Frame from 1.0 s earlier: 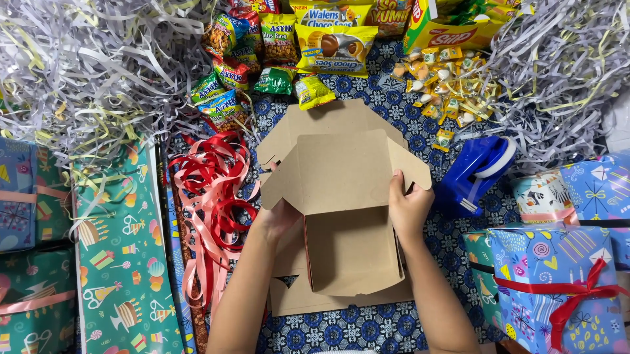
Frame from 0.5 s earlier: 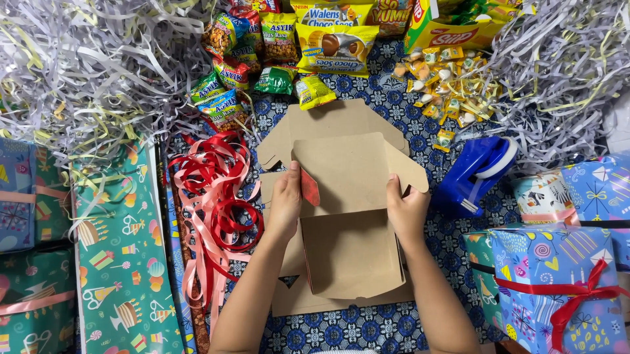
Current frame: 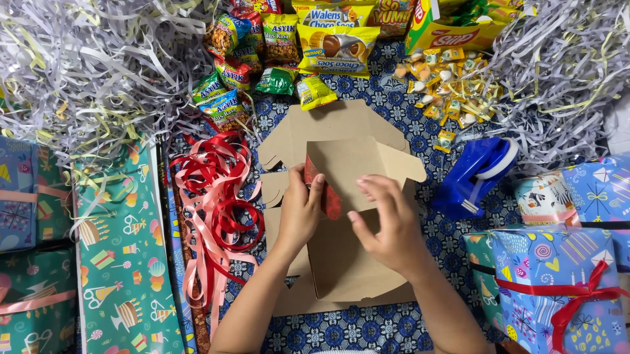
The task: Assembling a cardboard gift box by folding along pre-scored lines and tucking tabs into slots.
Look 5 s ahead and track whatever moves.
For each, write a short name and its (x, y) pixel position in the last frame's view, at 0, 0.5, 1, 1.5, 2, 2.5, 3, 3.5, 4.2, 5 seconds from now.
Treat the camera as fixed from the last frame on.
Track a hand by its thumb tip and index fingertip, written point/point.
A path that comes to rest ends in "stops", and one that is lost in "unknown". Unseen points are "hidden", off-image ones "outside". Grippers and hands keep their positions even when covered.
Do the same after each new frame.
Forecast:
brown cardboard gift box with red exterior: (350, 216) (352, 241) (343, 262) (344, 264) (346, 264) (345, 268) (346, 269) (346, 268) (345, 270) (349, 265)
left hand: (320, 175)/(311, 169) (317, 173)/(326, 204) (332, 174)/(332, 190) (343, 175)/(342, 195) (323, 213)/(331, 206) (330, 214)/(346, 201) (329, 218)/(347, 213) (336, 217)/(350, 206) (346, 219)/(346, 215) (341, 216)/(342, 213)
right hand: (354, 212)/(358, 183) (354, 205)/(349, 171) (356, 202)/(351, 168) (354, 198)/(350, 183) (364, 196)/(358, 188) (372, 196)/(362, 196) (379, 205)/(360, 210) (360, 212)/(353, 201) (354, 207)/(353, 206) (352, 204)/(354, 204)

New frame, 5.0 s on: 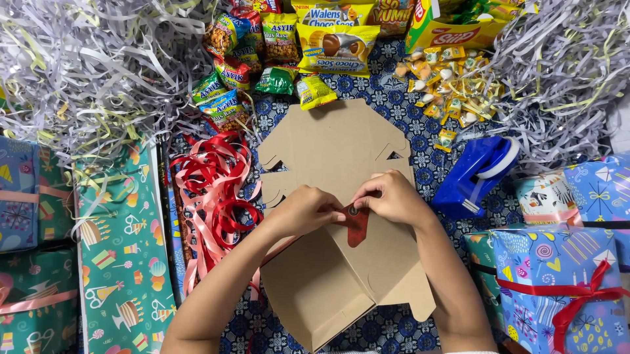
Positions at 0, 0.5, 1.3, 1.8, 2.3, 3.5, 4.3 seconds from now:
brown cardboard gift box with red exterior: (348, 265) (346, 265) (347, 256) (348, 257) (347, 204) (348, 198) (349, 197)
left hand: (341, 216)/(342, 213) (335, 214)/(336, 215) (336, 197)/(338, 203) (341, 231)/(339, 204) (300, 169)/(295, 159) (304, 213)/(316, 169) (303, 225)/(308, 174)
right hand: (352, 204)/(354, 204) (358, 200)/(358, 197) (385, 185)/(362, 163) (364, 176)/(362, 175) (441, 153)/(432, 129) (380, 214)/(399, 160) (364, 233)/(386, 207)

